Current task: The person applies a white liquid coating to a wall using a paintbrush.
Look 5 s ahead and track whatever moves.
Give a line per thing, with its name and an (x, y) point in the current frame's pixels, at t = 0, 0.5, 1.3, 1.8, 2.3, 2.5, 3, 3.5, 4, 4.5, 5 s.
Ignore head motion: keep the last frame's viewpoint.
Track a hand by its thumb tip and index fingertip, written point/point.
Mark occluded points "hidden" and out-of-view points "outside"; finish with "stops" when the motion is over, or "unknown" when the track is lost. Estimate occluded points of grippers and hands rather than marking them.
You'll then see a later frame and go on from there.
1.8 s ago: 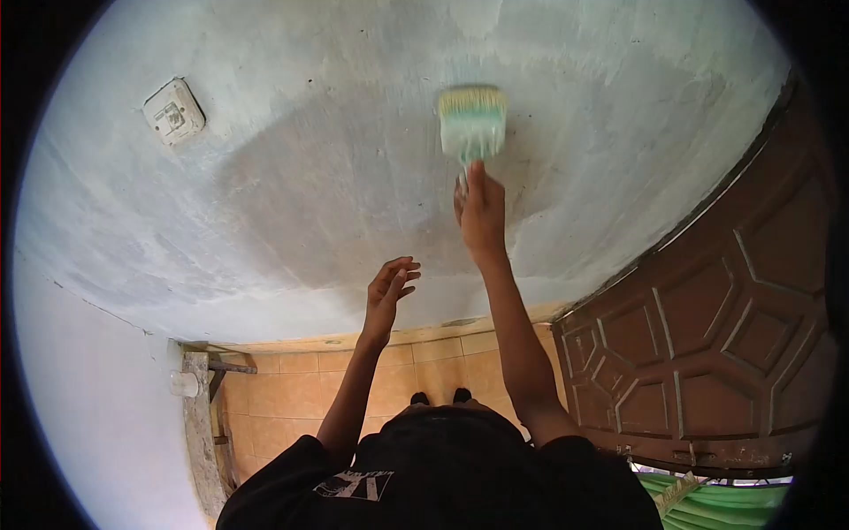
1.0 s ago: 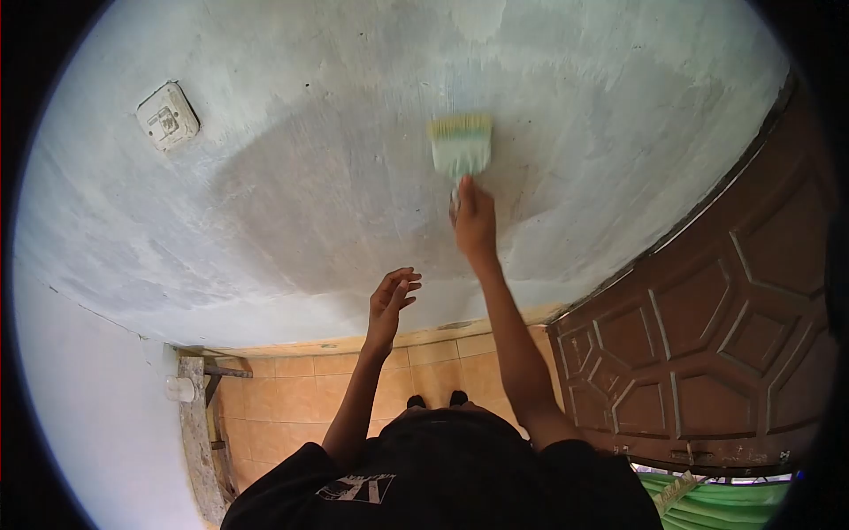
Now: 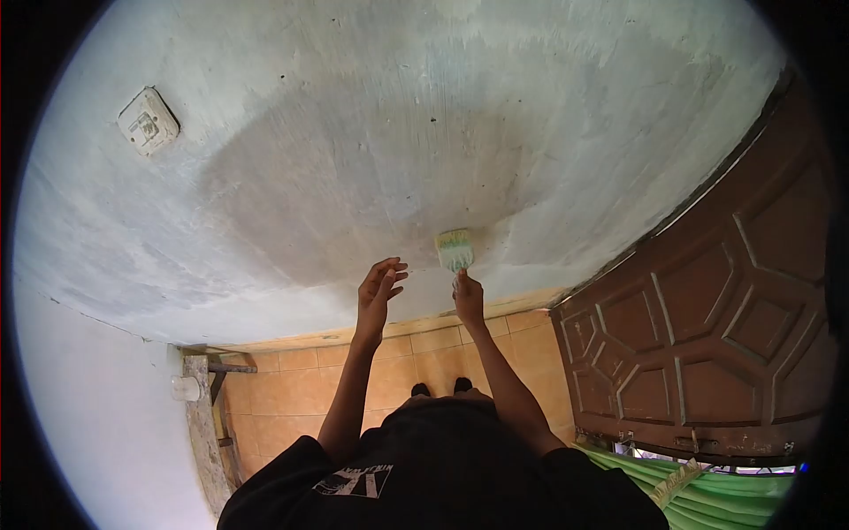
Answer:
wide green paintbrush: (456, 256) (455, 275) (458, 276) (486, 207) (447, 80) (457, 148) (468, 103) (478, 108) (477, 106) (463, 149) (462, 82)
left hand: (391, 271)/(399, 261) (406, 283)/(411, 276) (416, 290)/(420, 285) (419, 272)/(426, 262) (413, 252)/(420, 239) (399, 251)/(408, 237) unknown
right hand: (461, 270)/(458, 292) (458, 285)/(460, 305) (463, 286)/(464, 306) (497, 236)/(487, 242) (464, 118)/(452, 148) (466, 169)/(456, 200) (476, 127)/(458, 156) (485, 137)/(465, 165) (483, 124)/(466, 155) (473, 168)/(465, 197) (471, 110)/(458, 142)

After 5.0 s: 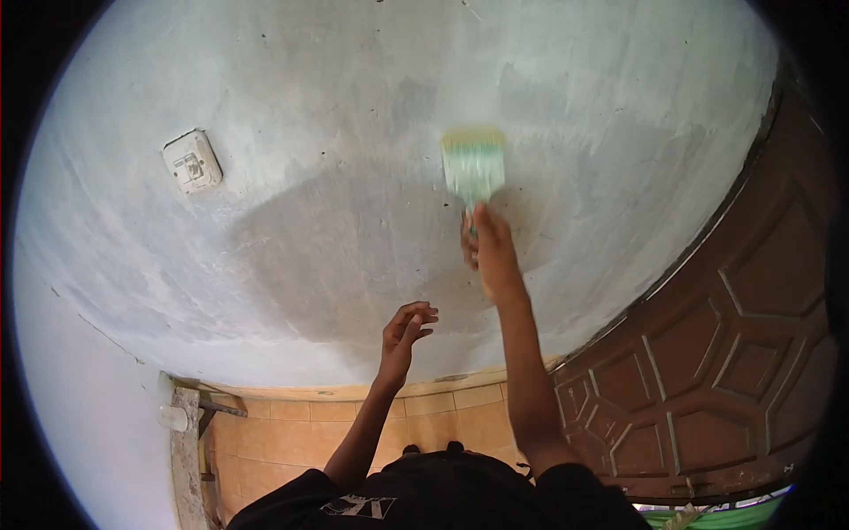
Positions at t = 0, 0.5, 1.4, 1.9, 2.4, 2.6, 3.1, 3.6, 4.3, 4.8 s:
wide green paintbrush: (474, 175) (495, 161) (531, 126) (516, 148) (511, 157) (520, 119) (526, 154) (535, 169) (534, 116) (521, 131)
right hand: (480, 201)/(467, 227) (504, 189)/(487, 213) (539, 155)/(520, 188) (525, 171)/(507, 202) (521, 173)/(507, 205) (530, 157)/(513, 190) (534, 175)/(519, 208) (543, 181)/(525, 214) (541, 156)/(521, 187) (529, 160)/(512, 194)

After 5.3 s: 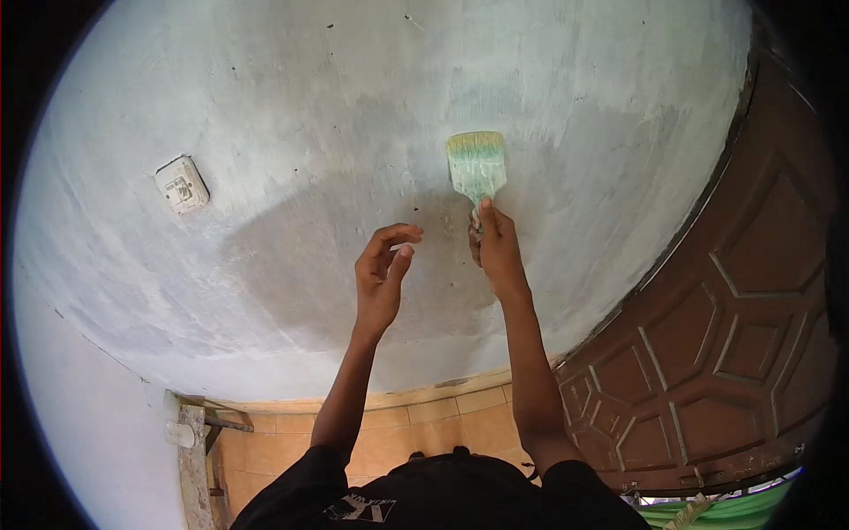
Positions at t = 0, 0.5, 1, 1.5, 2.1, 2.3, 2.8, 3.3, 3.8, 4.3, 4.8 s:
wide green paintbrush: (478, 175) (496, 159) (484, 131) (473, 128) (482, 179) (475, 194) (439, 155) (418, 165) (434, 168) (454, 172) (431, 155)
left hand: (409, 246)/(411, 229) (407, 254)/(411, 240) (417, 253)/(422, 239) (403, 262)/(407, 247) (400, 270)/(404, 255) (400, 277)/(404, 262) (400, 279)/(405, 264) (366, 292)/(370, 278) (368, 293)/(373, 279) (372, 291)/(378, 276) (363, 285)/(370, 271)
right hand: (488, 186)/(477, 218) (504, 179)/(489, 211) (494, 158)/(479, 190) (482, 159)/(469, 190) (485, 208)/(475, 238) (481, 215)/(471, 243) (452, 186)/(443, 218) (427, 193)/(420, 225) (445, 193)/(437, 228) (457, 204)/(456, 231) (441, 187)/(433, 221)

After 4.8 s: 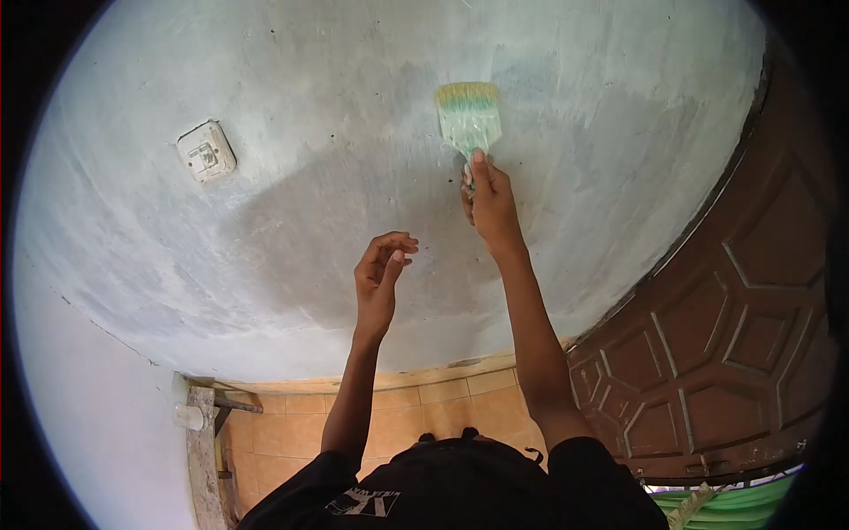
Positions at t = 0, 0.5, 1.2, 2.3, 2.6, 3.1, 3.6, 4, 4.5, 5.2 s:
wide green paintbrush: (471, 127) (434, 121) (421, 119) (462, 188) (477, 187) (476, 162) (465, 158) (441, 161) (467, 203) (512, 157)
left hand: (402, 253)/(408, 240) (405, 265)/(411, 250) (386, 267)/(390, 253) (393, 271)/(398, 257) (409, 263)/(415, 248) (414, 259)/(419, 245) (416, 262)/(421, 248) (410, 269)/(416, 255) (410, 278)/(415, 265) (435, 264)/(440, 252)
right hand: (481, 158)/(471, 191) (442, 157)/(431, 187) (432, 151)/(420, 181) (468, 209)/(456, 236) (483, 209)/(471, 236) (485, 188)/(473, 216) (473, 187)/(461, 215) (449, 188)/(440, 215) (472, 216)/(463, 242) (519, 179)/(504, 205)

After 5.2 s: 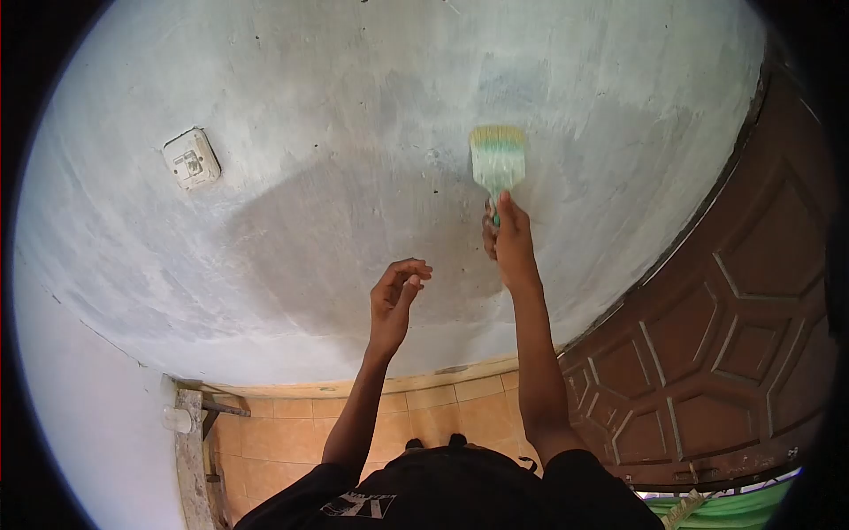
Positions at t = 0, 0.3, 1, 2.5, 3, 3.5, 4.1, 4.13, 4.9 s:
wide green paintbrush: (499, 168) (511, 134) (487, 204) (262, 381) (180, 429) (133, 416) (100, 408) (98, 408) (113, 397)
left hand: (418, 277)/(423, 265) (418, 273)/(423, 261) (406, 283)/(412, 270) (263, 431)/(263, 419) (188, 464)/(184, 455) (136, 447)/(135, 441) (103, 432)/(102, 428) (101, 432)/(101, 428) (107, 422)/(110, 421)
right hand: (506, 192)/(489, 218) (516, 164)/(499, 191) (495, 221)/(483, 246) (278, 399)/(281, 415) (191, 443)/(195, 452) (139, 422)/(145, 434) (103, 411)/(109, 423) (102, 411)/(107, 423) (114, 401)/(118, 403)

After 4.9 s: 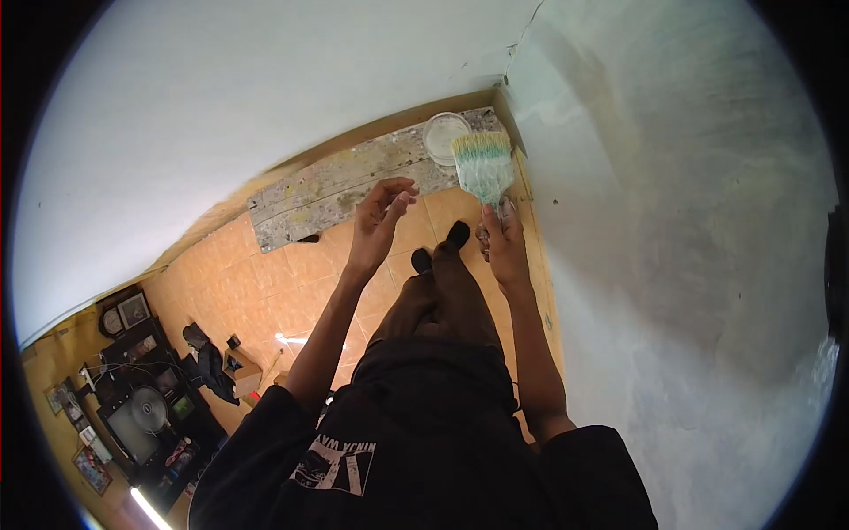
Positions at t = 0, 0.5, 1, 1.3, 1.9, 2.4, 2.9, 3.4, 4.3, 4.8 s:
wide green paintbrush: (486, 175) (467, 139) (447, 132) (444, 133) (440, 134) (438, 139) stops
left hand: (409, 195)/(413, 185) (418, 136)/(417, 132) (429, 110)/(430, 110) (434, 108)/(436, 111) (427, 108)/(425, 107) (422, 122)/(424, 117) stops
right hand: (486, 205)/(482, 202) (477, 151)/(483, 150) (450, 135)/(461, 129) (449, 133)/(455, 130) (446, 135)/(447, 134) stops

